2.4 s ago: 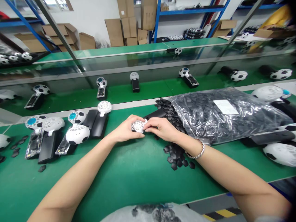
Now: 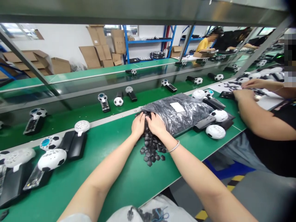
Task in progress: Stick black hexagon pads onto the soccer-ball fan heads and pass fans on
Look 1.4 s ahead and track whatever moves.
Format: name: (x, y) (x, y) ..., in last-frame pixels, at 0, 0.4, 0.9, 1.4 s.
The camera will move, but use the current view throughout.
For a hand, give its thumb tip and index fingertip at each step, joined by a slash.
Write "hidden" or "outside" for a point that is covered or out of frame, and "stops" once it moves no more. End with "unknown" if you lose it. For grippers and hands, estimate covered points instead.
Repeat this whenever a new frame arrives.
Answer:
handful of black hexagon pads: (148, 119) (141, 119) (140, 125) (92, 131)
left hand: (144, 115)/(144, 113) (139, 116)/(141, 113) (137, 117)/(138, 116) (83, 122)/(86, 122)
right hand: (147, 116)/(150, 113) (142, 118)/(141, 116) (143, 118)/(139, 116) (88, 122)/(88, 120)

